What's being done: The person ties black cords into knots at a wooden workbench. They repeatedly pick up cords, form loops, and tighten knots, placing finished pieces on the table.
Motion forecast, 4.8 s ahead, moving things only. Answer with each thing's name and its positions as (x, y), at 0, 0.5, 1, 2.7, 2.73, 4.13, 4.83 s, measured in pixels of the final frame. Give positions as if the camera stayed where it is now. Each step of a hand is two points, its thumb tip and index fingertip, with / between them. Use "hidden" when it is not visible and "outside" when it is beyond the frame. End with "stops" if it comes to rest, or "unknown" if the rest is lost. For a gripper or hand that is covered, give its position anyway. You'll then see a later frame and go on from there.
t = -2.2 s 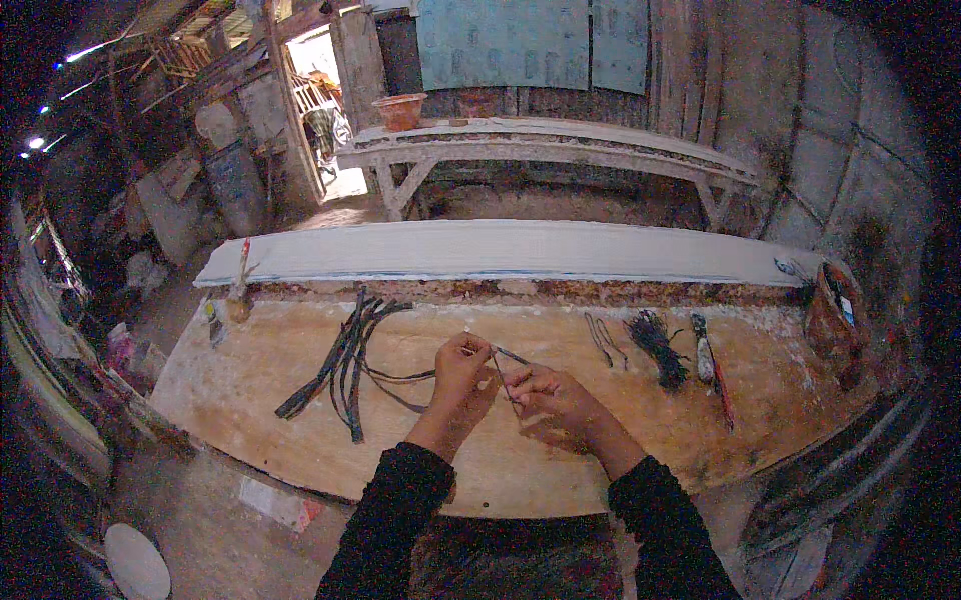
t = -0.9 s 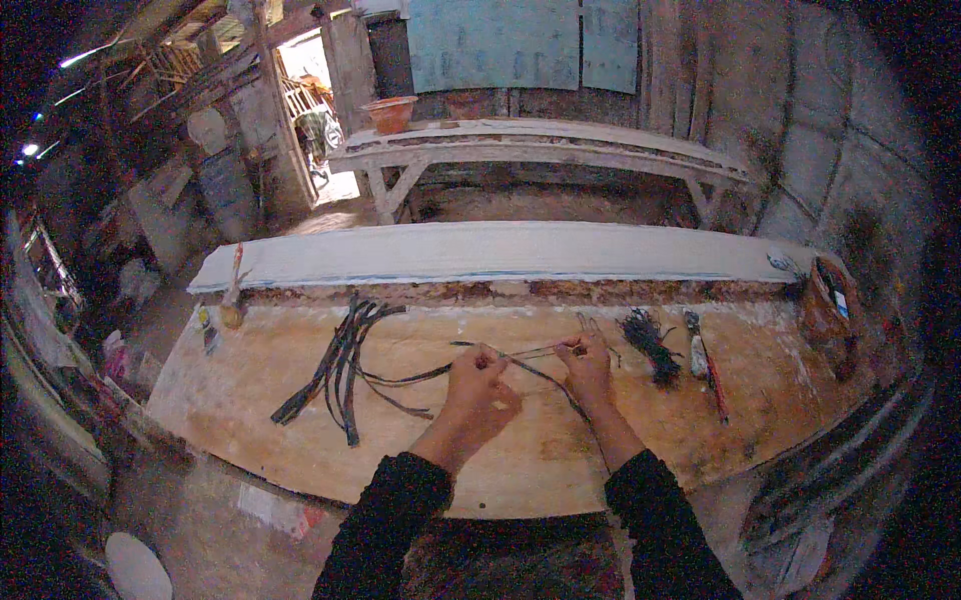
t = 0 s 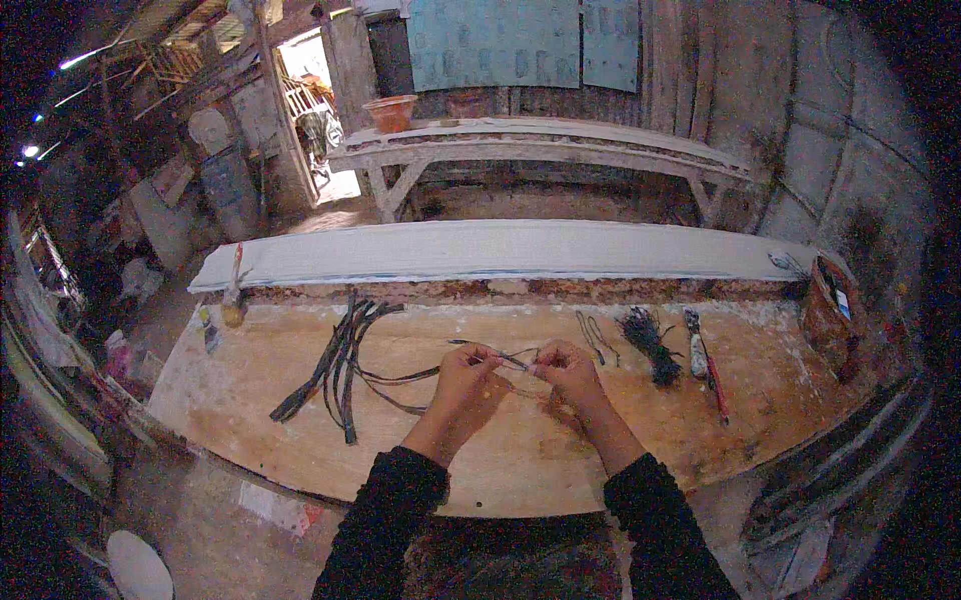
thin dark cord: (520, 354) (556, 376) (530, 348) (567, 337) stops
flat black cord strip: (518, 363) (518, 363) (518, 363) (525, 368) (524, 368) (547, 327) (510, 313)
left hand: (500, 357)/(498, 357) (546, 409)/(546, 409) (511, 356)/(510, 359) (491, 357)/(487, 347) (491, 358)/(488, 347) (501, 366)/(489, 352) (435, 339)/(433, 319)
right hand: (530, 372)/(535, 369) (551, 348)/(550, 342) (554, 352)/(562, 352) (559, 382)/(571, 379) (556, 387)/(567, 383) (625, 319)/(620, 303) (576, 344)/(575, 335)

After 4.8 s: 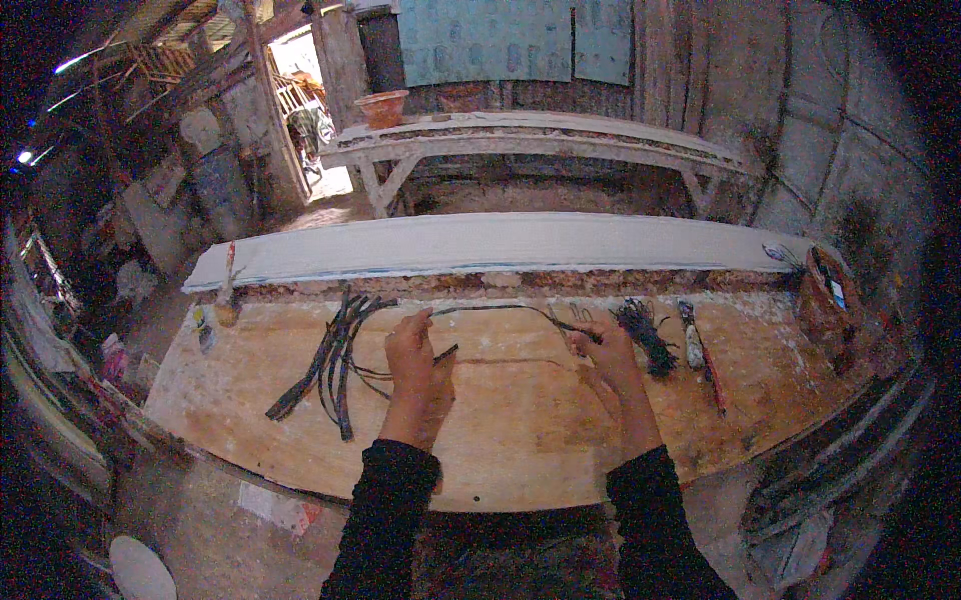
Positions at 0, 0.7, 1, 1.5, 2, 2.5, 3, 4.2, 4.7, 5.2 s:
flat black cord strip: (503, 307) (502, 320) (505, 322) (543, 321) (496, 341) (498, 343) (490, 355) (487, 329) stops
left hand: (428, 334)/(426, 314) (415, 350)/(416, 317) (415, 351)/(416, 321) (430, 321)/(431, 321) (505, 361)/(505, 355) (513, 357)/(509, 354) (468, 329)/(464, 326) (508, 354)/(512, 361) (504, 356)/(505, 363) (510, 378)/(515, 372)
right hand: (571, 336)/(569, 328) (594, 321)/(585, 319) (598, 326)/(589, 319) (561, 346)/(563, 344) (523, 364)/(525, 364) (519, 368)/(516, 367) (523, 371)/(526, 374) (512, 370)/(513, 375) (513, 373)/(510, 373) (514, 383)/(507, 369)

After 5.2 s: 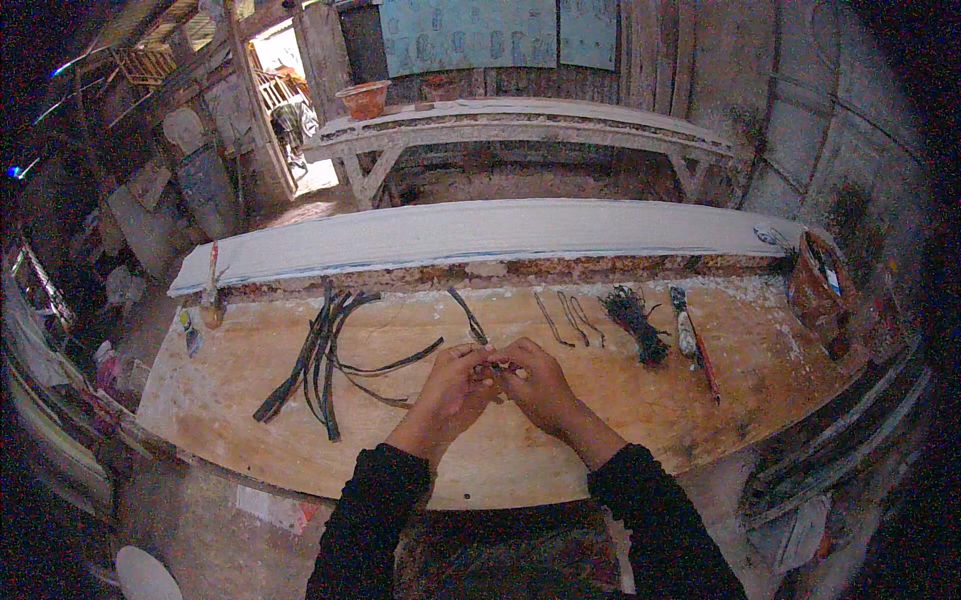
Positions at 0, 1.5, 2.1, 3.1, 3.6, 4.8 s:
flat black cord strip: (475, 324) (472, 323) (496, 316) (537, 330) (505, 349) (520, 335)
left hand: (498, 371)/(503, 365) (493, 345)/(489, 354) (498, 349)/(492, 347) (498, 349)/(497, 343) (503, 357)/(498, 343) (502, 360)/(489, 333)
right hand: (502, 377)/(494, 362) (502, 358)/(500, 363) (502, 356)/(505, 359) (506, 359)/(505, 349) (508, 348)/(510, 349) (505, 359)/(509, 359)

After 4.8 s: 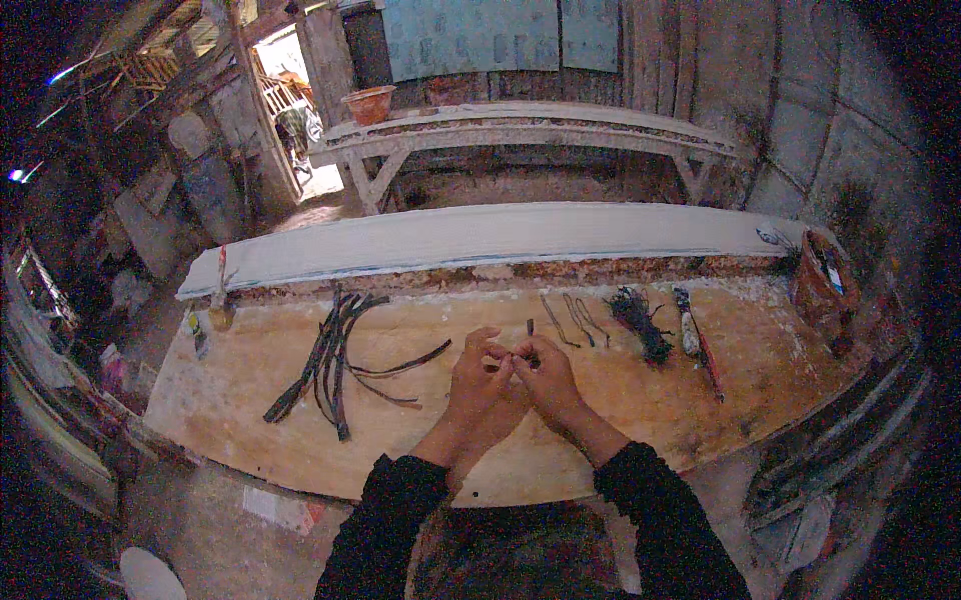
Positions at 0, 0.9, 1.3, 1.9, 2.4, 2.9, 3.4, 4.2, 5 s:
flat black cord strip: (529, 336) (513, 353) (512, 355) (509, 350) (508, 354) (503, 351) (533, 337) (523, 353) (537, 362)
left hand: (511, 360)/(499, 333) (509, 359)/(508, 355) (509, 362)/(511, 356) (499, 345)/(498, 347) (499, 350)/(496, 351) (498, 351)/(496, 350) (522, 360)/(521, 346) (506, 359)/(510, 350) (525, 388)/(526, 363)
right hand: (514, 359)/(518, 359) (515, 356)/(511, 355) (511, 356)/(513, 354) (509, 355)/(516, 355) (503, 362)/(503, 354) (503, 361)/(505, 365) (523, 341)/(523, 343) (538, 343)/(533, 335) (544, 338)/(543, 325)

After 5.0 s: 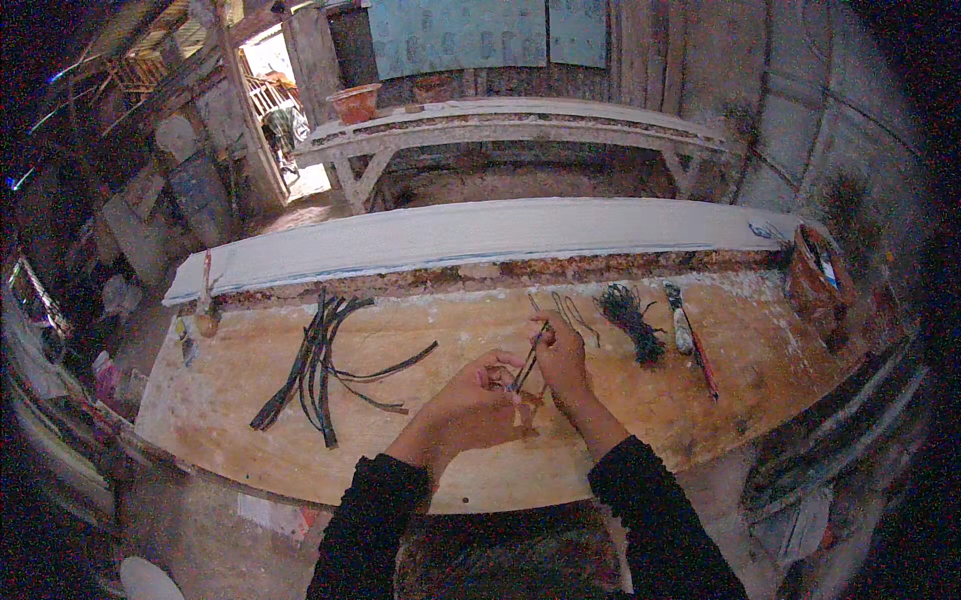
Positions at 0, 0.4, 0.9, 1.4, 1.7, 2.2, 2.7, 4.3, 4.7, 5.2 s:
flat black cord strip: (527, 363) (484, 349) (486, 355) (529, 354) (485, 349) (487, 354) (532, 363) (539, 363) (510, 339) (467, 357)
left hand: (515, 390)/(516, 364) (460, 340)/(455, 335) (473, 333)/(467, 336) (514, 383)/(506, 380) (465, 335)/(455, 343) (482, 346)/(477, 349) (526, 396)/(517, 395) (536, 398)/(528, 399) (487, 349)/(479, 348) (461, 335)/(459, 335)
right hand: (534, 338)/(533, 324) (508, 359)/(508, 349) (495, 381)/(494, 370) (536, 332)/(538, 330) (503, 367)/(507, 362) (497, 374)/(499, 372) (534, 337)/(537, 328) (540, 336)/(542, 327) (533, 336)/(536, 331) (482, 386)/(481, 383)

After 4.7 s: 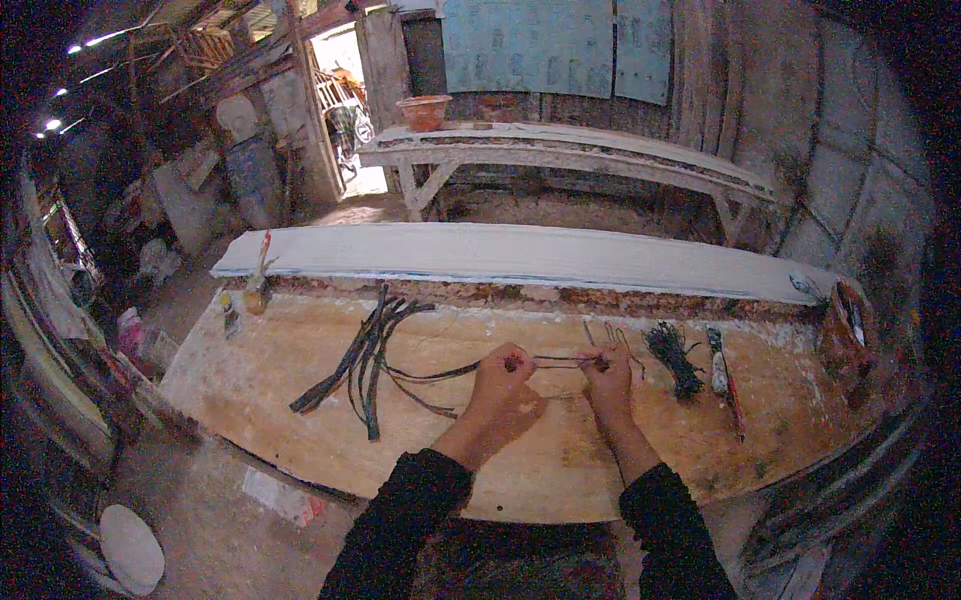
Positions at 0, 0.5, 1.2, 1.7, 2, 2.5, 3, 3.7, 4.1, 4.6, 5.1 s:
flat black cord strip: (557, 361) (516, 374) (566, 380) (567, 374) (530, 362) (522, 377) (532, 375) (578, 385) (548, 361) (512, 376) (537, 372)
left hand: (535, 368)/(528, 366) (510, 352)/(507, 351) (566, 406)/(562, 402) (555, 393)/(549, 396) (515, 351)/(507, 354) (516, 357)/(514, 360) (523, 365)/(525, 362) (574, 417)/(574, 414) (531, 367)/(526, 361) (503, 354)/(494, 350) (533, 366)/(527, 364)
right hand: (579, 361)/(583, 356) (530, 401)/(528, 399) (570, 368)/(575, 363) (579, 357)/(584, 354) (547, 382)/(554, 376) (527, 413)/(524, 405) (539, 392)/(548, 388) (572, 366)/(574, 357) (569, 365)/(571, 361) (522, 415)/(515, 405) (544, 385)/(552, 385)

